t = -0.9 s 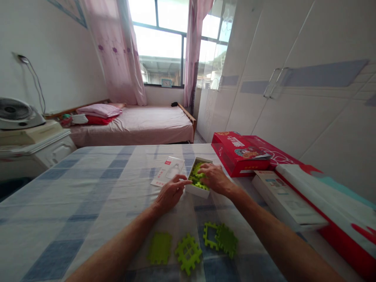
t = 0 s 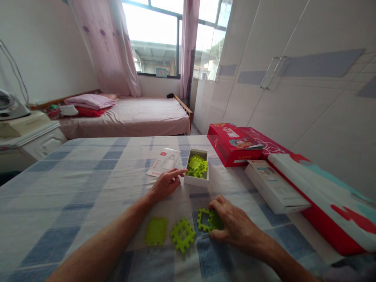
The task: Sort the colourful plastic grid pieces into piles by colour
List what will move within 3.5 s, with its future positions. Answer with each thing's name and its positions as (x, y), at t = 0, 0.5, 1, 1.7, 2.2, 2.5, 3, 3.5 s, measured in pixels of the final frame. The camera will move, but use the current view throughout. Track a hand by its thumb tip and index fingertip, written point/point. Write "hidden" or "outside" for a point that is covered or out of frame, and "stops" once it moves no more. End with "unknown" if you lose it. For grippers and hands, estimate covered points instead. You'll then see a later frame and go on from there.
pair of green grid pieces: (210, 220) (204, 167) (197, 167) hidden hidden hidden hidden hidden
green window grid piece: (183, 234) (183, 234) (183, 234) (184, 237) (157, 229) (154, 232) (198, 172) (198, 172)
solid green grid piece: (156, 231) (156, 231) (156, 231) (156, 231) (155, 235) (153, 237) (198, 174) hidden
left hand: (178, 180)/(188, 172) (180, 182)/(190, 173) (180, 183)/(190, 173) (176, 177)/(185, 168) (172, 172)/(179, 164) (172, 173)/(177, 163) (172, 173)/(178, 163) (189, 190)/(199, 182)
right hand: (215, 233)/(209, 215) (205, 172)/(208, 161) (202, 162)/(202, 159) (184, 242)/(183, 226) (157, 245)/(156, 219) (154, 254)/(156, 228) (200, 159)/(201, 156) (199, 158)/(199, 156)

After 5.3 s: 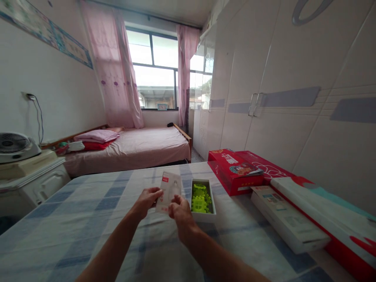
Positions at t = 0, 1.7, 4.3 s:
small white box: (203, 201) (255, 237) (273, 244)
white card lid with light bulb picture: (169, 192) (250, 215) (265, 221)
right hand: (172, 203)/(170, 195) (258, 238)/(257, 214) (321, 252)/(309, 242)

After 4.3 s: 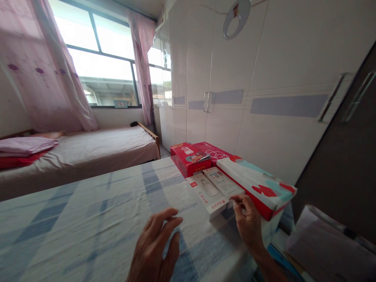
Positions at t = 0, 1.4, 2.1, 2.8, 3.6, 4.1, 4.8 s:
small white box: (211, 207) (208, 203) (208, 203) (212, 206) (208, 206) (171, 238) (110, 253)
white card lid with light bulb picture: (207, 193) (206, 192) (206, 192) (207, 192) (204, 195) (152, 236) (140, 234)
bunch of green grid pieces: hidden hidden hidden hidden hidden (172, 237) (106, 237)
left hand: (174, 241)/(179, 226) (176, 246)/(185, 234) (176, 246)/(185, 233) (176, 245)/(185, 235) (191, 191)/(191, 184) (138, 215)/(135, 205) (105, 239)/(107, 219)
right hand: (235, 200)/(231, 197) (207, 210)/(217, 194) (208, 212)/(215, 194) (226, 214)/(228, 208) (224, 219)/(227, 205) (170, 227)/(169, 223) (138, 213)/(140, 216)

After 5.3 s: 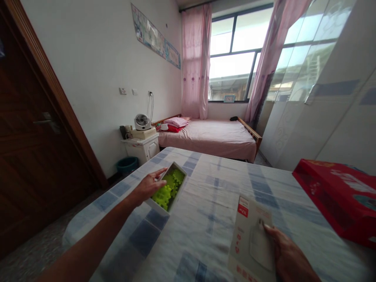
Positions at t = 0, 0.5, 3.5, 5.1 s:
small white box: (167, 190) (167, 187) (180, 153) (179, 153)
white card lid with light bulb picture: (253, 241) (254, 242) (179, 149) (178, 149)
bunch of green grid pieces: (168, 190) (170, 202) (168, 205) (168, 205)
left hand: (167, 182)/(168, 169) (172, 188)/(165, 171) (177, 155)/(173, 152) (209, 240)/(217, 241)
right hand: (262, 225)/(253, 227) (260, 225)/(255, 227) (250, 225)/(246, 221) outside

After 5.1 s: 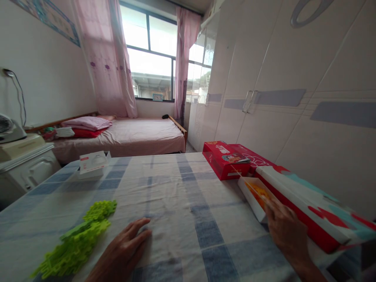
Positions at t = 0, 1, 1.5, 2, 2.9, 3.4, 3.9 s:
long white box: (257, 199) (233, 213) (181, 198) (52, 210) (60, 202) (58, 196) (30, 197)
long white card lid: (269, 190) (247, 198) (206, 177) (185, 182) (186, 183) (186, 184) (184, 186)
bunch of yellow grid pieces: (258, 195) (232, 207) (190, 190) (64, 207) (83, 216) (97, 214) (96, 216)
left hand: (144, 241)/(153, 236) (230, 217)/(226, 219) (172, 205)/(173, 189) (1, 228)/(20, 205) (43, 232)/(37, 207) (23, 234)/(9, 210) outside
right hand: (270, 208)/(267, 201) (254, 214)/(252, 224) (214, 199)/(211, 196) (196, 196)/(197, 198) (195, 194)/(195, 196) (194, 195)/(195, 196) (193, 194)/(192, 196)

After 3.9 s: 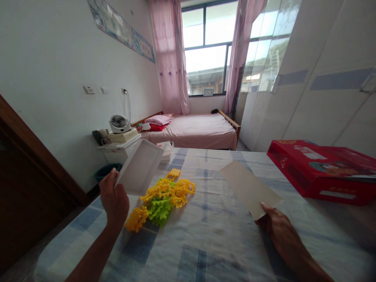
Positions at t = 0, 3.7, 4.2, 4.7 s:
long white box: (140, 167) (185, 154) stops
long white card lid: (249, 189) (182, 150) stops
white, teal and red shoebox lid: hidden outside hidden (326, 236)
left hand: (120, 182)/(117, 169) outside outside (253, 215)/(262, 208)

